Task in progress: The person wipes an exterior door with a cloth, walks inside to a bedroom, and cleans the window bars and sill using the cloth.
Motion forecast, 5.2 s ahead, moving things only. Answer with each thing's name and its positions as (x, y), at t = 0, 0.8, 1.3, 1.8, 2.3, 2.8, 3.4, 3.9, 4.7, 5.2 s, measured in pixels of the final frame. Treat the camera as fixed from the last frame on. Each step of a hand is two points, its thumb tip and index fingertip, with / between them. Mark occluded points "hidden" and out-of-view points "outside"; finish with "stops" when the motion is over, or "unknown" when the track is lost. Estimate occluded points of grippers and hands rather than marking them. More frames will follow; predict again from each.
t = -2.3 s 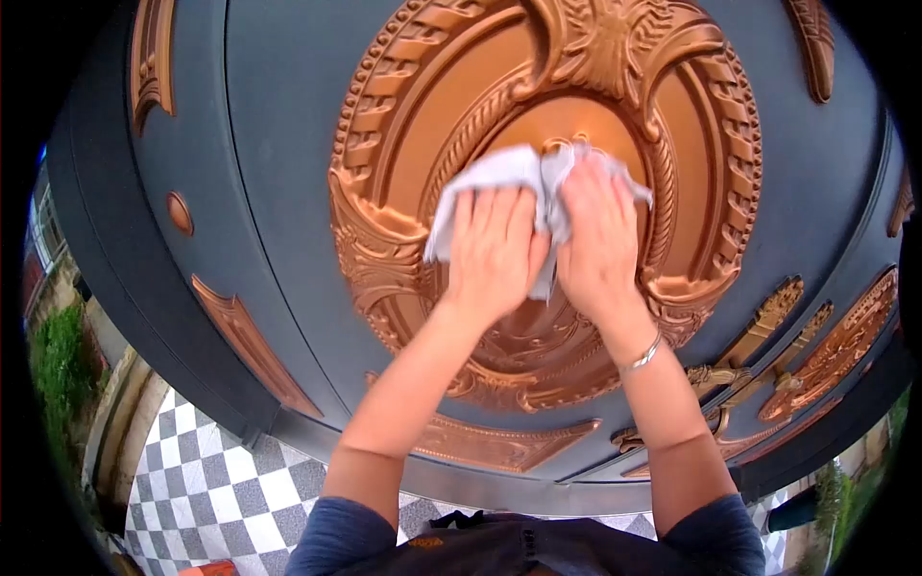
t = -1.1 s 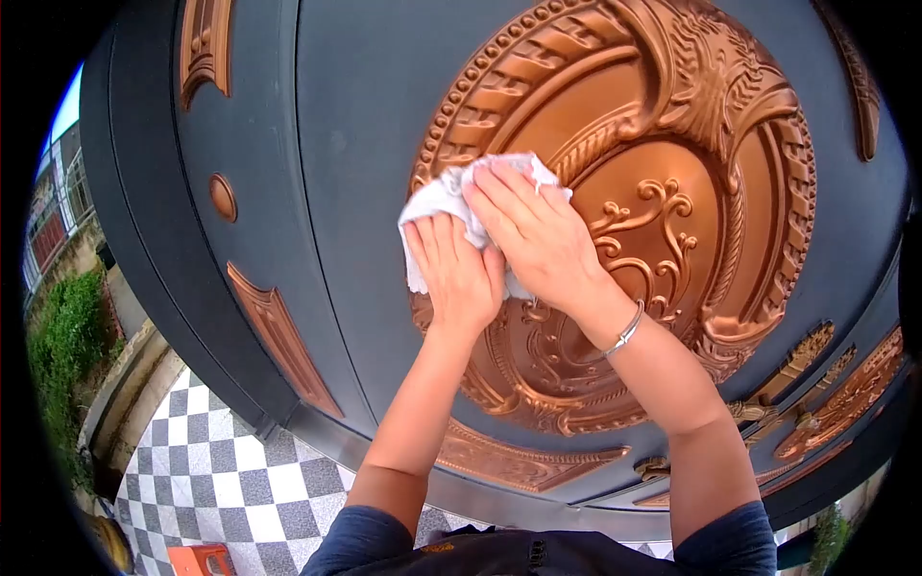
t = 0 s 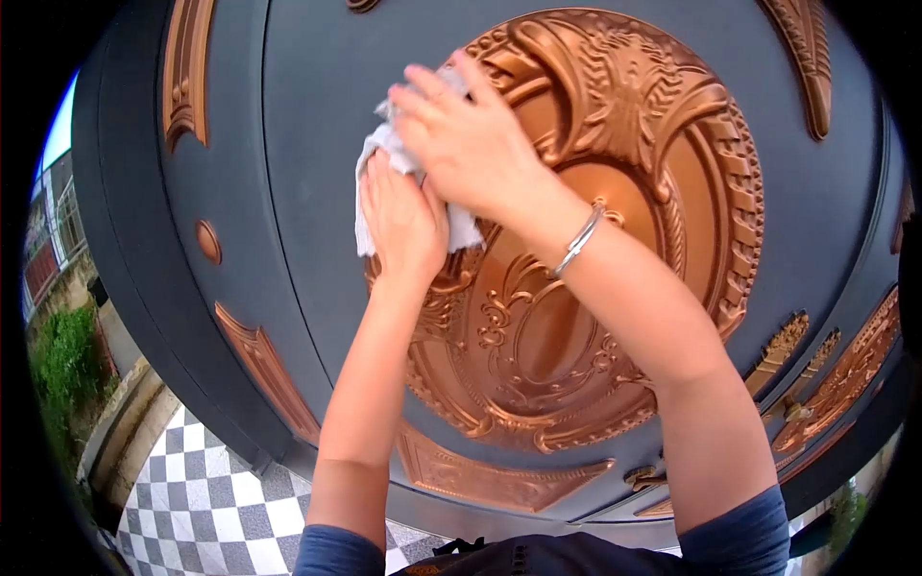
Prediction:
light grey cloth: (403, 161) (610, 93) (690, 102) (704, 194) (706, 290) (680, 352) (695, 346) (701, 344) (705, 318) (637, 402)
left hand: (436, 177)/(399, 147) (614, 133)/(597, 72) (684, 126)/(683, 69) (692, 245)/(694, 196) (690, 334)/(695, 297) (658, 387)/(671, 361) (678, 376)/(690, 351) (684, 380)/(699, 349) (694, 353)/(700, 325) (615, 422)/(624, 400)
right hand: (423, 147)/(404, 121) (650, 100)/(645, 46) (718, 113)/(724, 71) (730, 220)/(745, 179) (712, 304)/(751, 277) (695, 383)/(717, 348) (716, 367)/(735, 340) (722, 365)/(741, 338) (720, 340)/(744, 308) (649, 414)/(679, 392)

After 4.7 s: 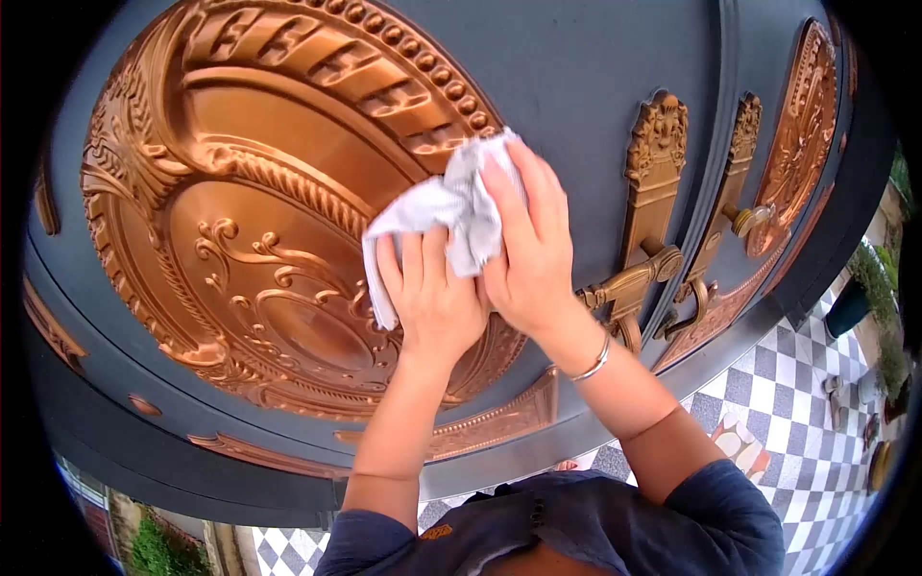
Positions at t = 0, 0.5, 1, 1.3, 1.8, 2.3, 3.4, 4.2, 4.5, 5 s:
light grey cloth: (449, 213) (489, 328) (490, 336) (487, 355) (461, 370) (455, 372) (497, 344) (498, 379) (493, 361) (457, 407)
left hand: (483, 257)/(462, 220) (487, 355)/(479, 330) (483, 356)/(479, 343) (487, 381)/(487, 358) (471, 395)/(468, 371) (460, 391)/(458, 372) (509, 379)/(502, 347) (500, 409)/(498, 386) (484, 391)/(486, 369) (456, 434)/(459, 409)
right hand: (494, 227)/(490, 163) (509, 337)/(525, 297) (506, 341)/(530, 310) (528, 374)/(528, 343) (491, 375)/(477, 355) (487, 382)/(478, 359) (517, 370)/(524, 333) (520, 397)/(524, 367) (512, 376)/(521, 342) (465, 427)/(468, 408)

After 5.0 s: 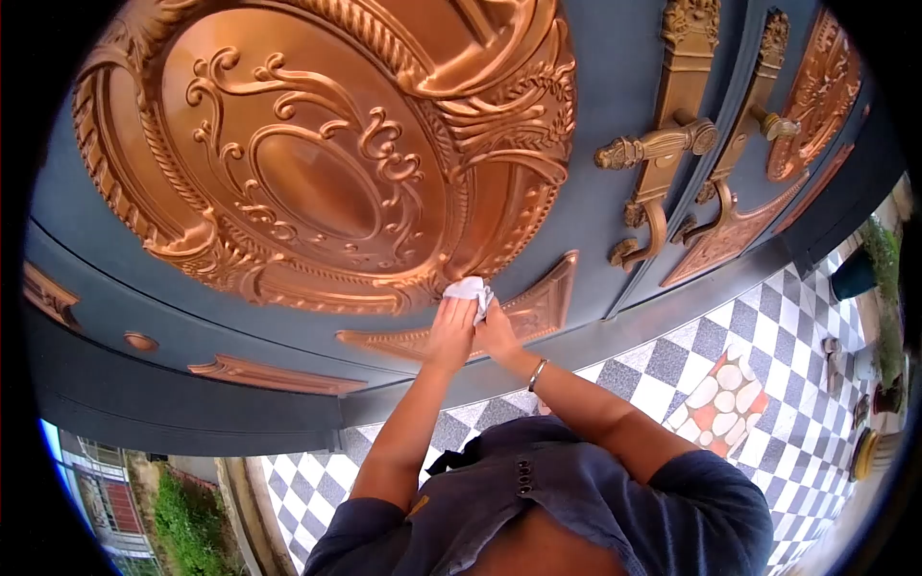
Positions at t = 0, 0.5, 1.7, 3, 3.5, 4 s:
light grey cloth: (470, 294) (440, 290) (441, 311) (458, 296) (437, 303) (422, 296)
left hand: (468, 324)/(472, 295) (449, 319)/(442, 300) (435, 343)/(432, 322) (454, 348)/(457, 317) (433, 351)/(426, 316) (430, 326)/(418, 302)
right hand: (478, 316)/(482, 295) (464, 295)/(459, 270) (464, 310)/(464, 292) (471, 295)/(480, 259) (459, 306)/(461, 270) (437, 307)/(421, 281)

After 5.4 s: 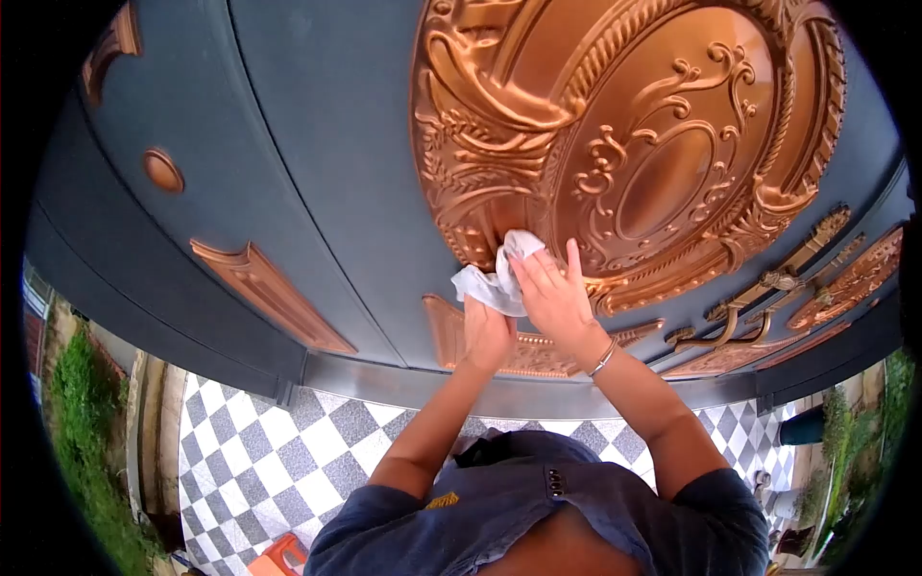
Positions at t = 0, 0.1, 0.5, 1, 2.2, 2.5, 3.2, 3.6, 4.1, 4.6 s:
light grey cloth: (498, 276) (496, 260) (487, 276) (444, 216) (524, 203) (566, 154) (629, 151) (618, 172) (575, 243) (650, 229)
left hand: (508, 306)/(497, 272) (509, 301)/(496, 266) (491, 310)/(476, 273) (492, 247)/(466, 212) (540, 238)/(541, 193) (566, 212)/(568, 160) (633, 204)/(641, 150) (632, 233)/(632, 176) (595, 286)/(590, 247) (650, 279)/(646, 231)
right hand: (526, 291)/(517, 259) (521, 265)/(512, 231) (527, 298)/(516, 269) (470, 250)/(451, 212) (563, 230)/(558, 201) (615, 183)/(614, 143) (665, 188)/(666, 155) (656, 211)/(664, 171) (602, 286)/(608, 252) (673, 263)/(690, 226)

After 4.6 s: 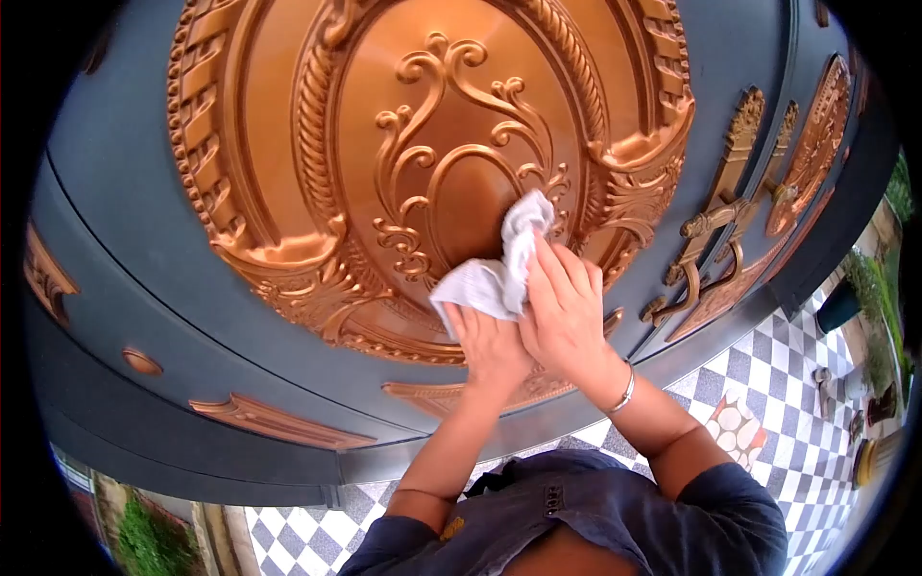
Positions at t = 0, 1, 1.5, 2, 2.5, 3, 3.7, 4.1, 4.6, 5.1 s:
light grey cloth: (497, 271) (474, 244) (470, 225) (485, 243) (442, 161) (383, 89) (488, 124) outside outside (204, 256)
left hand: (533, 311)/(503, 269) (510, 282)/(494, 256) (509, 263)/(492, 236) (522, 279)/(502, 242) (474, 203)/(443, 165) (434, 141)/(394, 92) (494, 173)/(471, 127) outside outside (252, 218)/(191, 207)
right hand: (532, 295)/(527, 253) (506, 268)/(505, 219) (503, 249)/(505, 198) (522, 266)/(516, 224) (445, 197)/(479, 120) (388, 118)/(410, 45) (542, 117)/(573, 76) unknown

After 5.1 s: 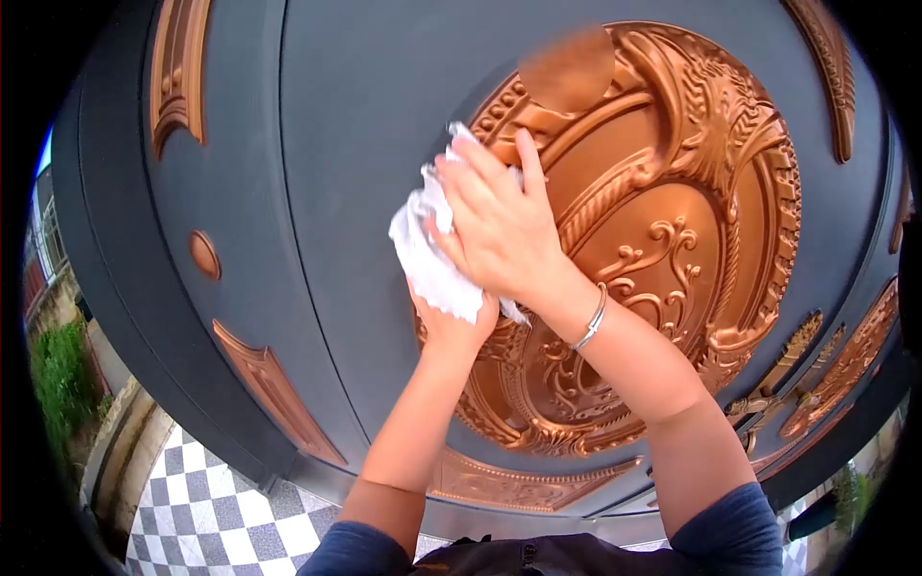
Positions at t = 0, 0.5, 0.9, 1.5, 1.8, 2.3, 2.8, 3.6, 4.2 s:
light grey cloth: (436, 245) (418, 357) (511, 155) (770, 205) (784, 261) (720, 356) (636, 411) (607, 433) (554, 445)
left hand: (494, 249)/(454, 199) (470, 342)/(425, 307) (557, 176)/(544, 110) (809, 182)/(811, 171) (795, 256)/(816, 229) (705, 390)/(723, 368) (617, 441)/(635, 423) (582, 457)/(596, 440) (537, 465)/(550, 446)
right hand: (434, 220)/(443, 178) (422, 343)/(409, 326) (548, 106)/(575, 95) (813, 156)/(814, 154) (821, 217)/(819, 209) (731, 372)/(750, 362) (641, 431)/(666, 411) (627, 443)/(640, 431) (578, 453)/(589, 444)

